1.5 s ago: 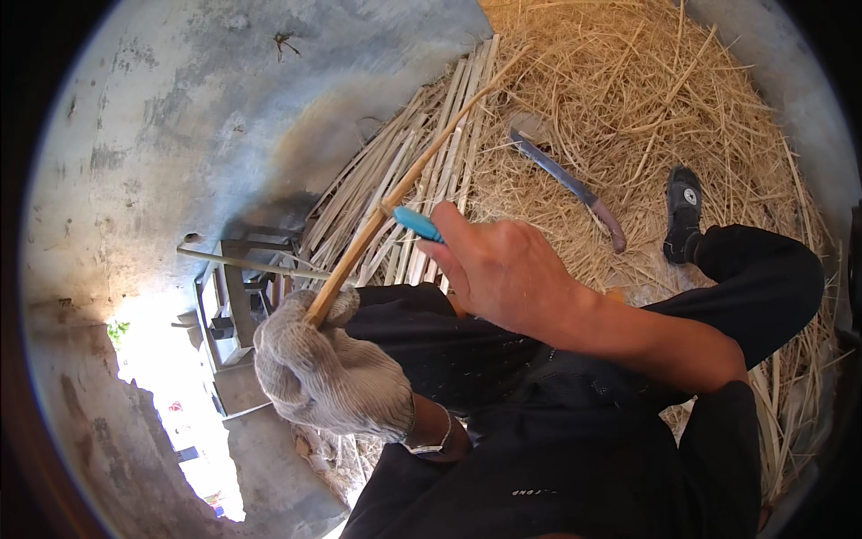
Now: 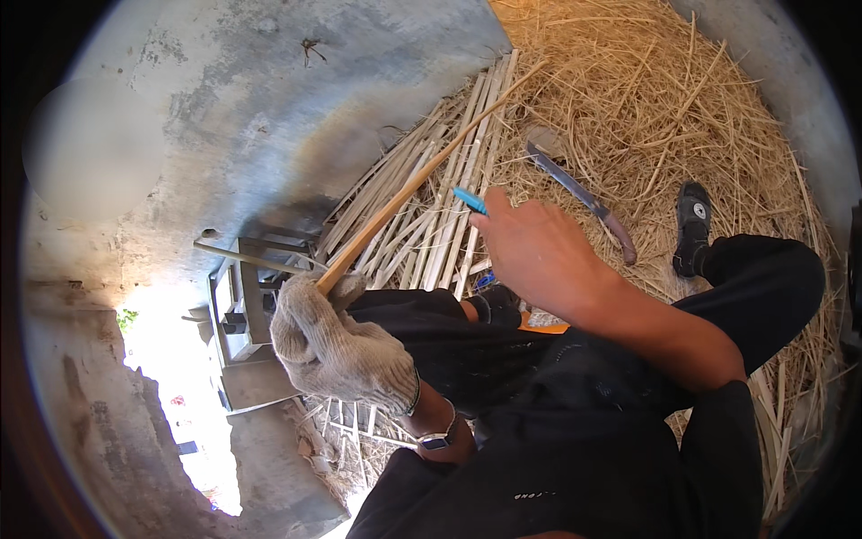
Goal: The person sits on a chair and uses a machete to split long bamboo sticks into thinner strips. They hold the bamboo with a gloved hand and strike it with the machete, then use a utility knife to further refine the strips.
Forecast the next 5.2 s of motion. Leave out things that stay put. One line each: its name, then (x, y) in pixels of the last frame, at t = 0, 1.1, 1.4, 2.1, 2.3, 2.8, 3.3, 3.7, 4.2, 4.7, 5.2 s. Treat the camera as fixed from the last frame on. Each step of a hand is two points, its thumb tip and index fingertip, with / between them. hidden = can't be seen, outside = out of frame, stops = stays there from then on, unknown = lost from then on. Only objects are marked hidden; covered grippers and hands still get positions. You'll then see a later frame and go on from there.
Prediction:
long thin bamboo strip: (418, 181) (428, 186) (435, 187) (426, 177) (432, 180) (422, 179) (417, 186) (426, 180) (431, 182) (422, 177) (430, 188)
blue utility knife: (475, 203) (431, 235) (420, 258) (442, 218) (425, 229) (431, 215) (441, 194) (441, 193) (413, 227) (487, 172) (420, 258)
left hand: (292, 288)/(303, 283) (309, 296)/(321, 287) (322, 302)/(325, 291) (295, 297)/(316, 283) (296, 299)/(320, 288) (296, 294)/(316, 286) (292, 296)/(311, 288) (300, 302)/(316, 297) (303, 305)/(313, 296) (296, 295)/(304, 291) (315, 294)/(323, 293)
right hand: (471, 227)/(499, 221) (439, 252)/(467, 240) (441, 256)/(466, 249) (448, 233)/(469, 223) (439, 241)/(459, 230) (441, 231)/(462, 220) (442, 223)/(461, 214) (446, 217)/(466, 213) (435, 231)/(451, 223) (484, 189)/(501, 195) (439, 266)/(463, 252)

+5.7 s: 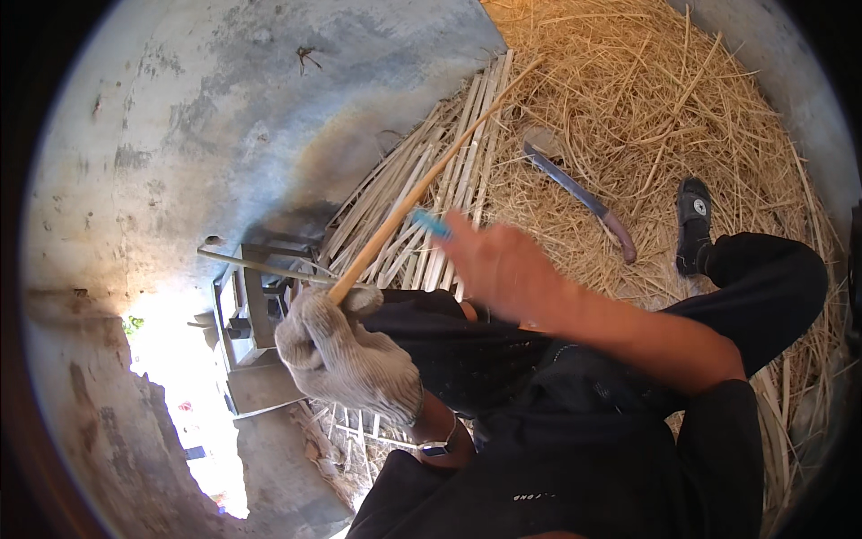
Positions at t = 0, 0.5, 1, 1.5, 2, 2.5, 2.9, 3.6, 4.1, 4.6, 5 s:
long thin bamboo strip: (416, 193) (409, 186) (424, 194) (421, 192) (428, 185) (426, 175) (428, 183) (433, 185) (450, 171) (457, 175) (472, 176)
blue utility knife: (435, 226) (456, 186) (399, 303) (419, 259) (427, 245) (398, 301) (407, 295) (417, 280) (421, 256) (591, 116) (452, 266)
left hand: (305, 295)/(318, 297) (294, 296)/(308, 292) (315, 312)/(322, 305) (330, 295)/(330, 297) (342, 293)/(336, 287) (351, 293)/(326, 284) (374, 296)/(335, 283) (376, 293)/(346, 278) (387, 274)/(364, 259) (389, 266)/(370, 256) (420, 283)/(386, 274)
right hand: (444, 247)/(467, 238) (452, 223)/(482, 217) (413, 321)/(446, 303) (417, 296)/(447, 282) (440, 262)/(468, 257) (424, 319)/(434, 286) (425, 328)/(442, 302) (443, 294)/(460, 281) (451, 267)/(457, 258) (568, 142)/(573, 140) (457, 296)/(480, 277)

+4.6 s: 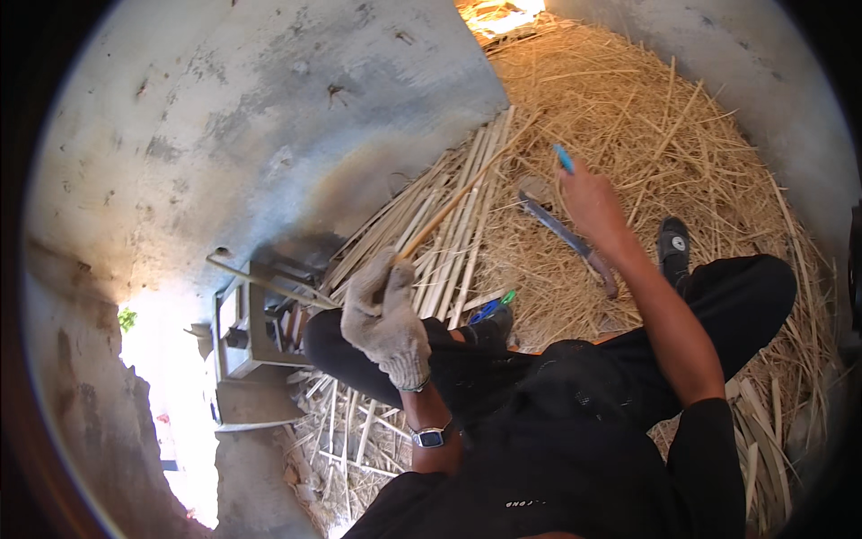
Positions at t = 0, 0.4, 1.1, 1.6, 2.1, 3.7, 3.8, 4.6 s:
long thin bamboo strip: (455, 201) (465, 197) (447, 200) (456, 195) (448, 190) (453, 187) (454, 186) (443, 181)
blue utility knife: (566, 162) (447, 266) (451, 243) (443, 261) (431, 253) (443, 232) stops
left hand: (397, 268)/(382, 259) (421, 275)/(397, 264) (415, 264)/(395, 254) (401, 263)/(391, 252) (385, 249)/(374, 246) (385, 249)/(375, 244) (386, 248)/(376, 244) (366, 242)/(365, 250)
right hand: (546, 183)/(552, 183) (449, 288)/(469, 277) (475, 249)/(486, 244) (449, 274)/(464, 267) (436, 266)/(458, 261) (445, 243)/(461, 242) (445, 242)/(461, 241) (454, 227)/(464, 226)

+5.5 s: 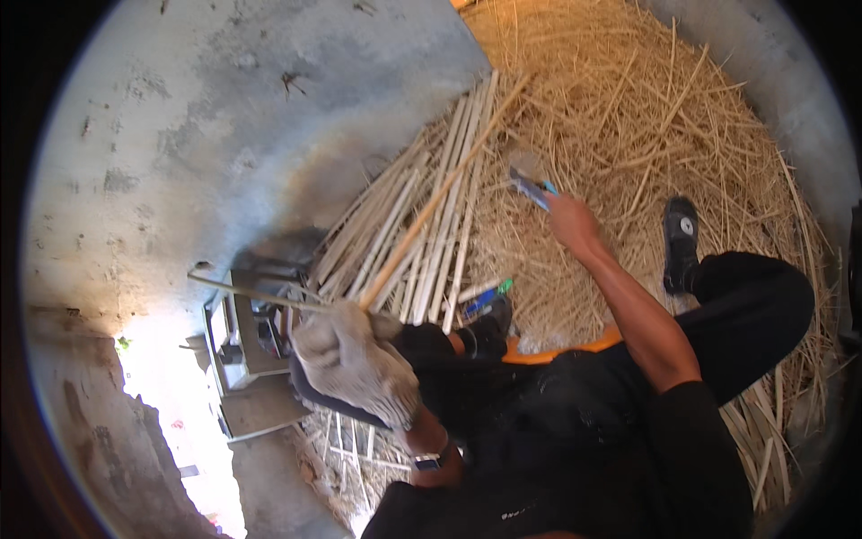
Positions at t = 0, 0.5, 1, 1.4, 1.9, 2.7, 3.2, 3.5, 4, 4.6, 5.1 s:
long thin bamboo strip: (434, 202) (432, 197) (440, 195) (456, 191) (435, 201) (430, 236) (432, 221) (434, 214) (419, 212) (437, 228) (379, 216)
blue utility knife: (551, 190) (426, 266) (448, 237) (523, 178) (437, 267) (547, 166) (423, 307) (559, 162) (427, 259) (442, 284) (640, 183)
left hand: (338, 296)/(352, 306) (341, 286)/(350, 304) (361, 289)/(365, 305) (388, 293)/(372, 311) (367, 290)/(347, 296) (372, 306)/(363, 310) (383, 309)/(369, 303) (393, 310)/(375, 305) (379, 293)/(362, 290) (398, 298)/(380, 291) (355, 280)/(351, 278)
right hand: (533, 202)/(533, 204) (426, 279)/(448, 268) (448, 246)/(465, 245) (509, 192)/(522, 198) (426, 286)/(459, 282) (554, 181)/(555, 164) (429, 319)/(444, 305) (540, 178)/(547, 178) (428, 274)/(453, 263) (438, 306)/(462, 298) (623, 159)/(616, 166)

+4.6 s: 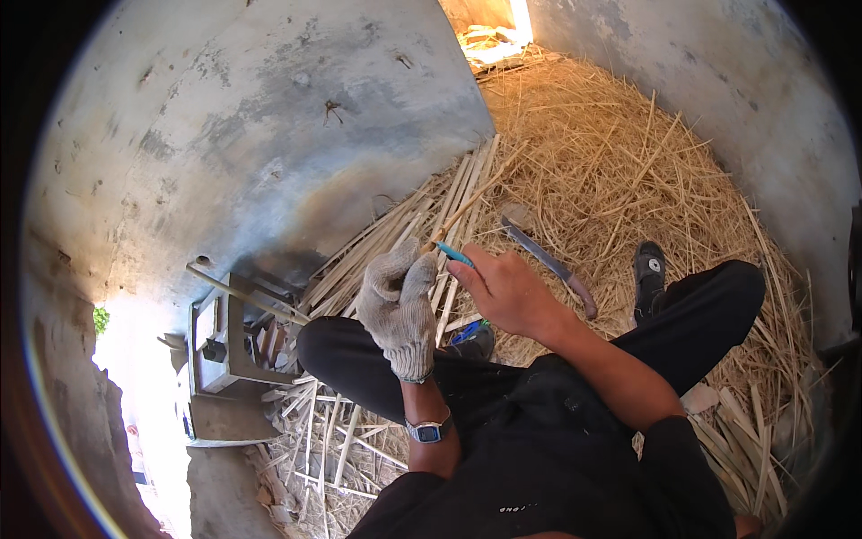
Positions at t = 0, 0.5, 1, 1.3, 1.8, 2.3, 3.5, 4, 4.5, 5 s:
long thin bamboo strip: (462, 209) (421, 195) (448, 192) (441, 194) (449, 186) (448, 183) (447, 177) (461, 167) (448, 179) (454, 178)
blue utility knife: (458, 256) (612, 221) (438, 239) (583, 217) (442, 236) (540, 184) (448, 222) (519, 180) (449, 220) (454, 210)
left hand: (424, 259)/(409, 253) (394, 238)/(390, 237) (391, 243)/(384, 235) (380, 242)/(379, 236) (393, 241)/(385, 236) (379, 234)/(374, 235) (382, 218)/(387, 217) (391, 211)/(395, 210) (386, 218)/(392, 223) (384, 219)/(386, 223)
right hand: (454, 269)/(470, 272) (598, 201)/(592, 209) (436, 254)/(453, 249) (559, 227)/(560, 224) (441, 246)/(461, 244) (542, 193)/(541, 188) (444, 230)/(464, 236) (516, 195)/(517, 195) (458, 220)/(475, 227) (452, 218)/(469, 224)

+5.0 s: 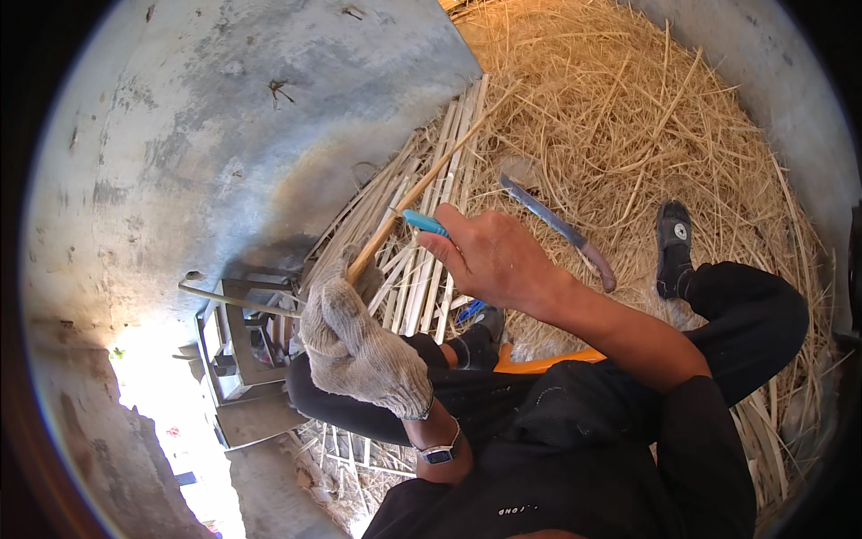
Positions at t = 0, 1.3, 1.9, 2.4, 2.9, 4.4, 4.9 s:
long thin bamboo strip: (416, 190) (405, 185) (416, 190) (389, 207) (370, 257) (373, 251) (343, 240)
blue utility knife: (427, 224) (466, 202) (423, 225) (448, 191) (414, 263) (419, 236) (430, 172)
left hand: (325, 285)/(335, 272) (314, 279)/(324, 259) (317, 286)/(329, 271) (259, 345)/(280, 315) (226, 467)/(233, 408) (239, 369)/(261, 330) (209, 318)/(231, 279)
right hand: (425, 240)/(452, 236) (456, 212)/(481, 224) (424, 231)/(449, 233) (439, 204)/(467, 219) (406, 292)/(436, 277) (418, 253)/(442, 244) (428, 186)/(450, 185)

